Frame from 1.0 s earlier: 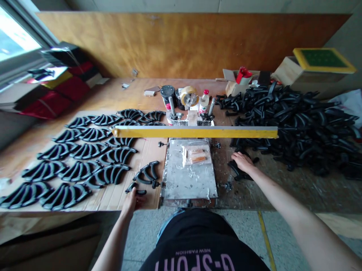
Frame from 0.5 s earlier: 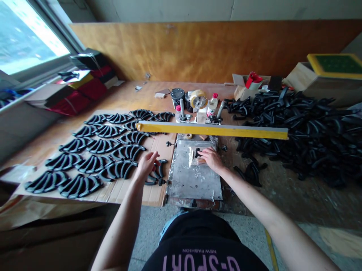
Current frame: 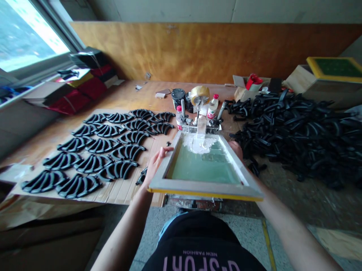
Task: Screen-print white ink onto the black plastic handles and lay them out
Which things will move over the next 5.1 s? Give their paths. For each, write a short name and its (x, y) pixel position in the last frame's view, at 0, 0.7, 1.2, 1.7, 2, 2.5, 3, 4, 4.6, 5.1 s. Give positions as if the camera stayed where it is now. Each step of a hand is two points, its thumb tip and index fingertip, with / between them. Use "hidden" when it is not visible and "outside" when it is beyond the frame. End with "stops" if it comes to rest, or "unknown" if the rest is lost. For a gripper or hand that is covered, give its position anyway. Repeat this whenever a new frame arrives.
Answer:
yellow-edged screen printing frame: (203, 164) (198, 169) (200, 169) (208, 142) (207, 132) (207, 132) (207, 132) (202, 167) (200, 169) (199, 171)
small wooden squeegee: (202, 126) (199, 155) (196, 147) (206, 122) (206, 122) (206, 122) (206, 122) (206, 122) (200, 156) (198, 141)
black plastic handle: hidden hidden hidden (202, 156) (198, 155) (140, 189) (142, 188) (138, 189) stops
black plastic handle: hidden hidden hidden hidden hidden (246, 176) (204, 156) hidden hidden hidden
left hand: (165, 150)/(173, 151) (176, 168)/(174, 162) (175, 167)/(173, 161) (161, 130)/(170, 131) (183, 155)/(187, 157) (140, 188)/(148, 191) (143, 188)/(148, 195) (168, 158)/(173, 157) (175, 169)/(174, 164) (174, 168)/(172, 163)
right hand: (225, 144)/(222, 144) (205, 160)/(203, 163) (198, 152)/(195, 147) (219, 144)/(219, 144) (200, 161)/(199, 160) (239, 171)/(233, 163) (208, 153)/(210, 157) (229, 146)/(225, 143) (203, 158)/(201, 161) (198, 147)/(195, 141)

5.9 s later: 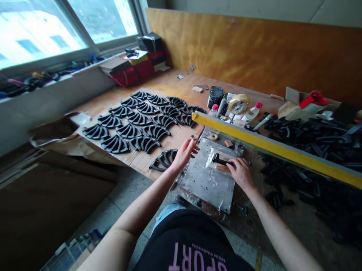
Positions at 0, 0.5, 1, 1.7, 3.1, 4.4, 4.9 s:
black plastic handle: (161, 162) (161, 162) (159, 158) (155, 157) (174, 127) hidden hidden
black plastic handle: (157, 166) (153, 164) (152, 161) (149, 160) (170, 127) hidden hidden
black plastic handle: (222, 161) (223, 161) (223, 161) (223, 161) (223, 161) (174, 158) (170, 158)
nested bunch of black handles: (167, 158) (166, 155) (160, 151) (154, 149) (190, 132) stops
left hand: (191, 141)/(196, 141) (162, 169)/(163, 168) (163, 167)/(163, 163) (164, 169)/(165, 166) (167, 171)/(168, 168) (175, 160)/(173, 165) (167, 166)/(168, 163)
right hand: (226, 164)/(226, 163) (174, 161)/(175, 157) (172, 158)/(173, 153) (167, 162)/(166, 154) (193, 146)/(192, 140) (270, 153)/(276, 153) (268, 175)/(267, 174)

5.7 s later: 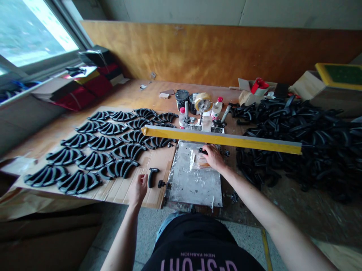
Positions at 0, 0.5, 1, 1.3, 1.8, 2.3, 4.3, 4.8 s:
yellow-edged screen printing frame: (216, 139) (216, 139) (203, 173) (200, 172) (200, 172) (203, 174) (202, 172) (217, 149)
small wooden squeegee: (206, 124) (206, 124) (206, 124) (204, 139) (201, 155) (206, 133) stops
black plastic handle: (205, 152) (202, 160) hidden hidden hidden hidden (145, 180) (145, 180)
left hand: (147, 175)/(146, 178) (156, 146)/(158, 146) (165, 155)/(172, 159) (176, 171)/(174, 163) (176, 170)/(175, 165) (167, 159)/(174, 160) (170, 163)/(174, 164) (164, 135)/(173, 136)
right hand: (203, 155)/(201, 152) (196, 166)/(192, 157) (231, 146)/(229, 141) (205, 142)/(203, 137) (204, 159)/(202, 162) (211, 132)/(211, 123) (231, 143)/(226, 143) (200, 169)/(197, 159)

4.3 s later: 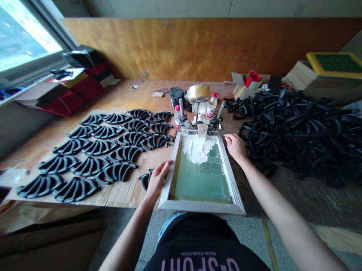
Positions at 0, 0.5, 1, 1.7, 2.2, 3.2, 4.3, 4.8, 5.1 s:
yellow-edged screen printing frame: (201, 169) (215, 144) (206, 161) (200, 169) (200, 170) (197, 133) (205, 156) (199, 169) (199, 170)
small wooden squeegee: (203, 131) (203, 131) (203, 131) (197, 159) (197, 140) (204, 122) (204, 122) (203, 140) (198, 158)
black plastic handle: hidden (200, 158) hidden hidden hidden (142, 177) hidden (141, 185) (141, 185)
left hand: (168, 163)/(172, 163) (159, 134)/(168, 135) (162, 149)/(170, 151) (175, 169)/(174, 163) (174, 167)/(172, 161) (148, 178)/(155, 183) (156, 143)/(169, 146) (176, 172)/(173, 164) (176, 172)/(173, 165)
right hand: (228, 138)/(223, 138) (199, 166)/(195, 156) unknown

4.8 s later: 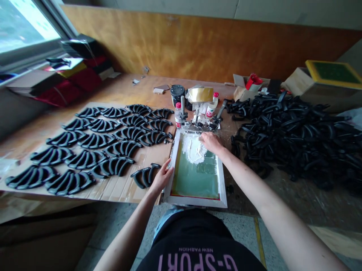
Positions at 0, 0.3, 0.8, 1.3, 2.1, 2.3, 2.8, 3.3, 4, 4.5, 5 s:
yellow-edged screen printing frame: (197, 167) (197, 168) (197, 168) (212, 134) (214, 131) (214, 131) (214, 131) (202, 164) (197, 168) (196, 170) (219, 129)
small wooden squeegee: (203, 138) (197, 155) (196, 146) (206, 120) (206, 120) (206, 120) (206, 120) (206, 120) (197, 154) (196, 140) (204, 118)
black plastic handle: hidden hidden hidden (200, 155) (132, 183) (131, 184) (128, 184) stops
black plastic handle: hidden hidden hidden hidden (237, 149) (229, 147) (197, 153) hidden hidden hidden (201, 154)
left hand: (174, 168)/(171, 161) (174, 168)/(171, 162) (174, 167)/(170, 161) (158, 127)/(168, 126) (134, 184)/(138, 194) (137, 178)/(137, 187) (155, 123)/(166, 130) (161, 150)/(170, 151) (173, 167)/(171, 161) (171, 166)/(170, 160) (160, 126)/(171, 128)
right hand: (202, 141)/(200, 139) (201, 159)/(198, 160) (196, 152)/(194, 147) (214, 147)/(214, 143) (235, 155)/(229, 155) (229, 151)/(228, 147) (198, 159)/(194, 156) (224, 141)/(221, 136) (201, 158)/(199, 161) (197, 144)/(195, 138) (211, 152)/(210, 148)

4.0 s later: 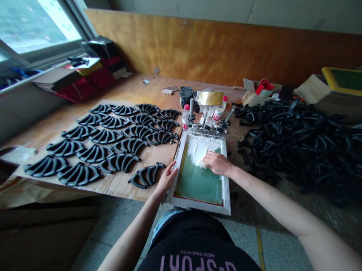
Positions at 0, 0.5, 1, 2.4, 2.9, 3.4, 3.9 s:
yellow-edged screen printing frame: (201, 171) (201, 173) (228, 134) (207, 132) stops
small wooden squeegee: (204, 158) (203, 143) (212, 123) stops
black plastic handle: (157, 172) (157, 172) hidden (163, 160) (169, 149) (166, 152) (166, 152)
black plastic handle: (150, 175) (150, 175) hidden (154, 162) (161, 150) stops
black plastic handle: (144, 178) (144, 178) hidden (149, 166) (156, 153) stops
black plastic handle: (137, 182) (137, 182) (137, 182) (142, 168) (151, 155) stops
black plastic handle: hidden hidden (206, 157) (141, 172) (148, 157) (145, 155) (145, 155)
left hand: (178, 168)/(176, 162) (177, 167)/(175, 161) (171, 127)/(180, 130) (145, 172)/(151, 180) (152, 159)/(154, 163) (149, 165)/(148, 165) (154, 172)/(152, 170)
right hand: (206, 162)/(205, 164) (204, 147)/(202, 141) (217, 157)/(216, 152) (158, 166)/(163, 163) (162, 156)/(168, 152) (177, 157)/(174, 155) (259, 172)/(252, 171)

